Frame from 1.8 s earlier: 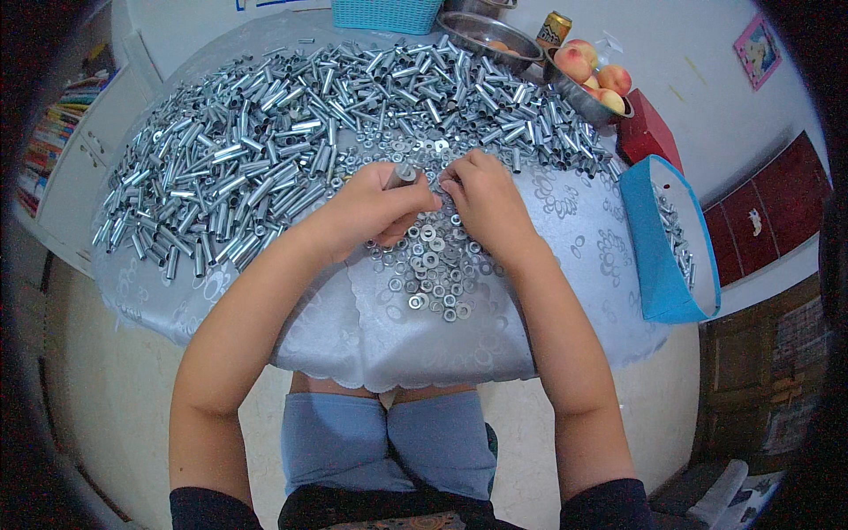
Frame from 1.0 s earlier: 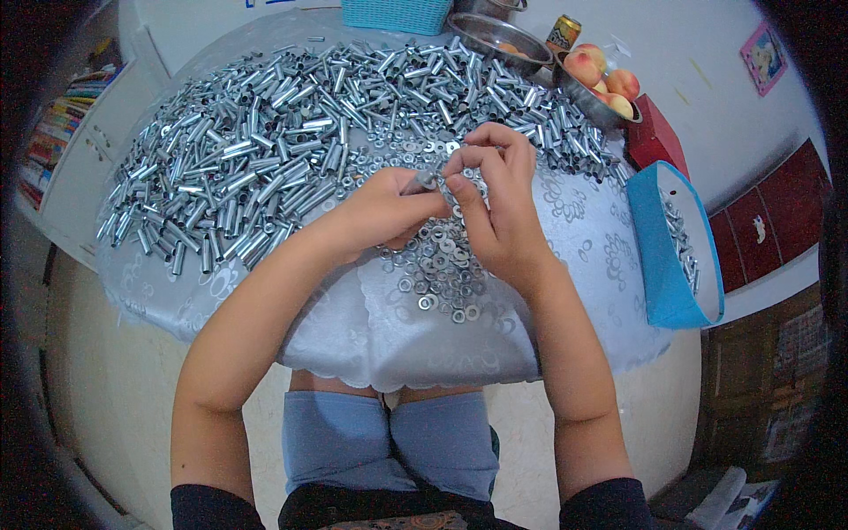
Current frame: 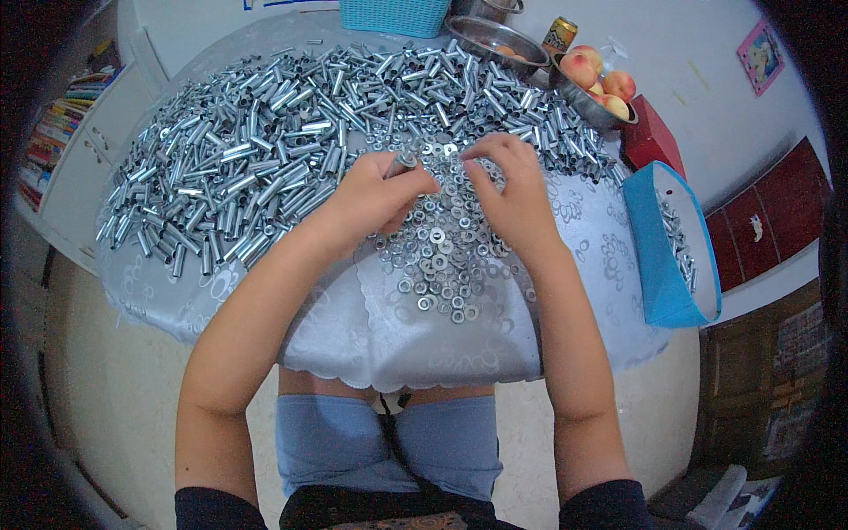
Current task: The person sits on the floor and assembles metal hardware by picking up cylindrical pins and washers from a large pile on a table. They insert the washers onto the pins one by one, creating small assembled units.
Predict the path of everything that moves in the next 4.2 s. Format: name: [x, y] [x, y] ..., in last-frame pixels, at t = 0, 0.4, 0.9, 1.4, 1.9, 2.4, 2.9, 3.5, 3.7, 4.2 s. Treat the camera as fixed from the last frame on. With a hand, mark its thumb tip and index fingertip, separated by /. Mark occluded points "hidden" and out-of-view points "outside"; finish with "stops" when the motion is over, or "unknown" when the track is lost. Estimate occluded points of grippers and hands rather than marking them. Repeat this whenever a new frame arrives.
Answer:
pair of metal sleeve bolts: [400, 166] [397, 162] [393, 158] [400, 165] [407, 172] [414, 184] [414, 186] [415, 190] stops
small hex nut: hidden hidden hidden [432, 204] [439, 165] [436, 171] [435, 175] [431, 183] [431, 181] [434, 188]
left hand: [436, 182]/[416, 193] [431, 174]/[420, 188] [428, 167]/[410, 184] [433, 178]/[418, 186] [434, 189]/[420, 203] [439, 202]/[429, 213] [437, 201]/[417, 212] [436, 202]/[418, 214] [435, 201]/[417, 211] [433, 210]/[412, 218]
right hand: [473, 173]/[474, 156] [445, 187]/[435, 170] [454, 198]/[443, 183] [441, 217]/[441, 201] [450, 181]/[454, 160] [445, 185]/[449, 163] [442, 188]/[449, 173] [436, 203]/[442, 173] [435, 197]/[444, 172] [438, 207]/[446, 185]

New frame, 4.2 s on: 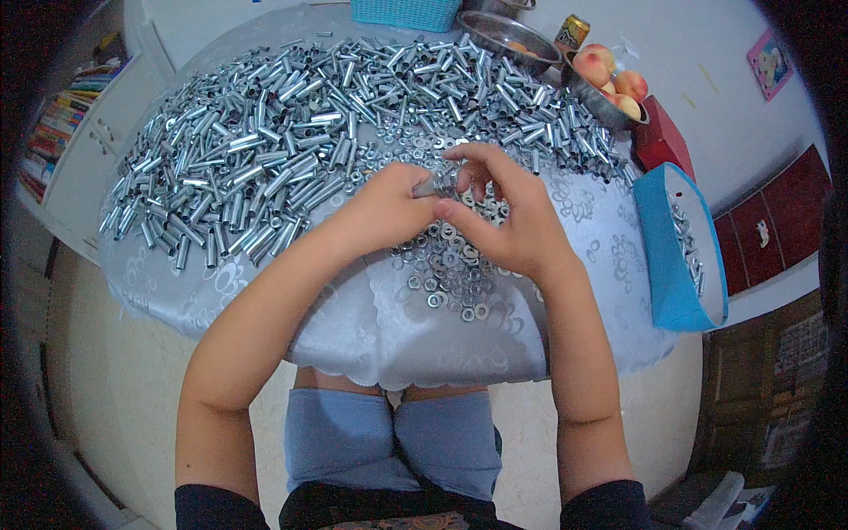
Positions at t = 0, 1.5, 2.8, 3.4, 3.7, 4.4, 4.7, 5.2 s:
left hand: [444, 205]/[422, 213] [454, 210]/[428, 217] [453, 214]/[433, 220] [443, 203]/[430, 207] [444, 200]/[428, 204] [443, 200]/[443, 191] [441, 205]/[436, 199] [443, 211]/[458, 191]

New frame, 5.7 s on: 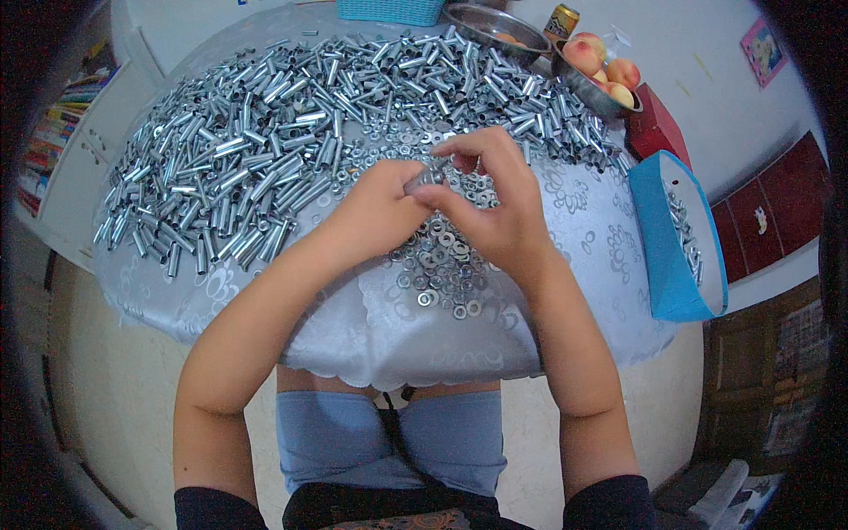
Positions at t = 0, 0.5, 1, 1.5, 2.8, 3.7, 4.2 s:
pair of metal sleeve bolts: [419, 182] [414, 172] [400, 153] [411, 171] [411, 170] [418, 170] [419, 172]
left hand: [430, 197]/[427, 196] [432, 182]/[410, 193] [430, 157]/[412, 179] [441, 178]/[427, 198] [432, 209]/[400, 208] [436, 214]/[408, 214] [436, 210]/[399, 217]
right hand: [428, 188]/[449, 169] [422, 198]/[450, 190] [429, 236]/[435, 218] [434, 229]/[436, 216] [456, 166]/[456, 137] [449, 173]/[436, 151] [450, 180]/[440, 157]

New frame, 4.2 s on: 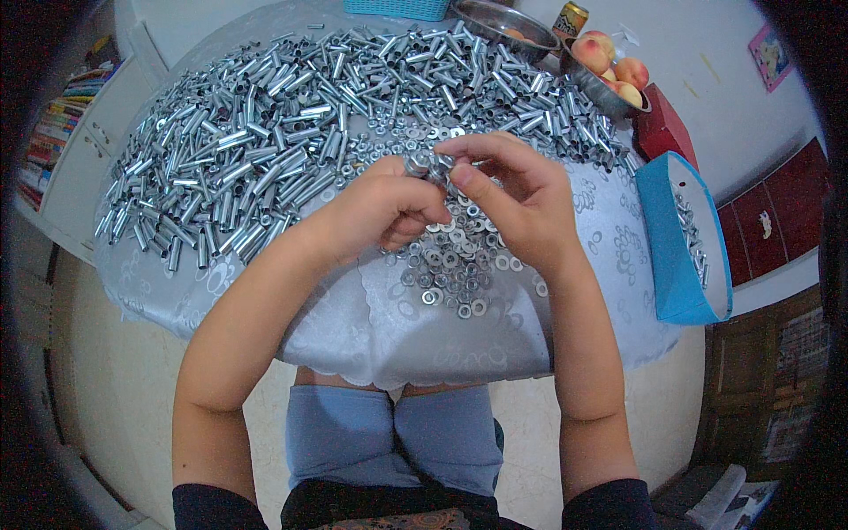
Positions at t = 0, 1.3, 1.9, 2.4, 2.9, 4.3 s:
left hand: [442, 207]/[404, 213] [447, 207]/[410, 212] [439, 210]/[416, 211] [446, 209]/[417, 225] [446, 207]/[423, 222] [447, 213]/[426, 227]

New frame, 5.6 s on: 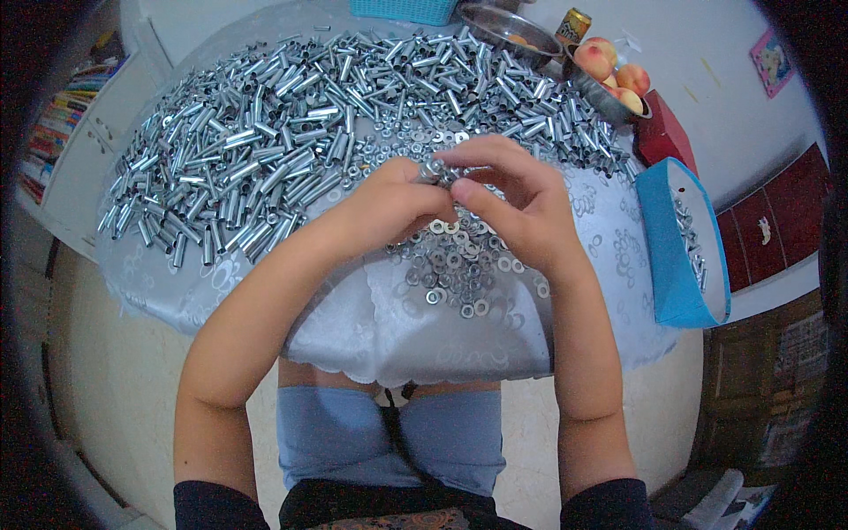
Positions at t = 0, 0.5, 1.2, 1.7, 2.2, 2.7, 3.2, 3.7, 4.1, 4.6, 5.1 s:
pair of metal sleeve bolts: [435, 174] [433, 178] [438, 180] [434, 172] [433, 177] [433, 180] [440, 189] [501, 146] hidden hidden hidden
left hand: [456, 208]/[435, 223] [452, 210]/[430, 226] [458, 216]/[440, 230] [448, 208]/[435, 210] [444, 221]/[435, 217] [453, 216]/[441, 226] [448, 207]/[436, 207] [449, 189]/[434, 148] [440, 173]/[433, 147] [397, 132]/[384, 108] [359, 132]/[340, 111]
right hand: [451, 188]/[454, 167] [456, 193]/[458, 176] [457, 193]/[456, 172] [454, 188]/[456, 158] [454, 197]/[449, 168] [457, 187]/[450, 171] [430, 197]/[445, 174] [515, 130]/[504, 139] [681, 215]/[686, 164] [610, 139]/[603, 133] [551, 131]/[537, 135]

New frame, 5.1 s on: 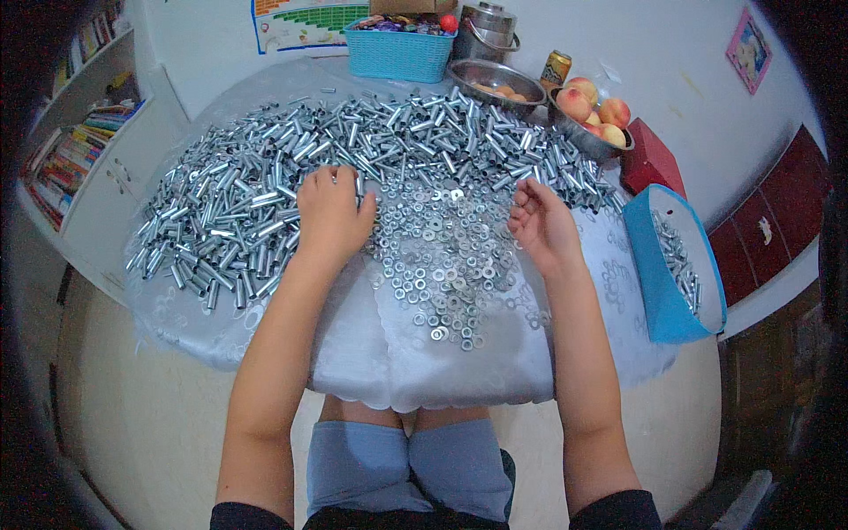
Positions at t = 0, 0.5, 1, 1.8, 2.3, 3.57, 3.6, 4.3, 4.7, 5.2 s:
thin metal bolt: hidden hidden hidden hidden hidden [353, 204] [352, 205] [422, 200] [487, 208] [488, 220]
left hand: [368, 194]/[351, 176] [388, 207]/[373, 179] [469, 224]/[461, 202] [431, 270]/[431, 257] [442, 237]/[443, 229] [330, 239]/[327, 225] [331, 239]/[329, 224] [286, 184]/[276, 160] [273, 177]/[253, 156] [311, 166]/[289, 148]
right hand: [533, 181]/[521, 186] [524, 187]/[511, 194] [509, 193]/[499, 201] [529, 235]/[527, 242] [494, 216]/[493, 220] [386, 211]/[370, 196] [380, 208]/[364, 193] [448, 210]/[442, 198] [502, 227]/[500, 215] [501, 235]/[496, 225]

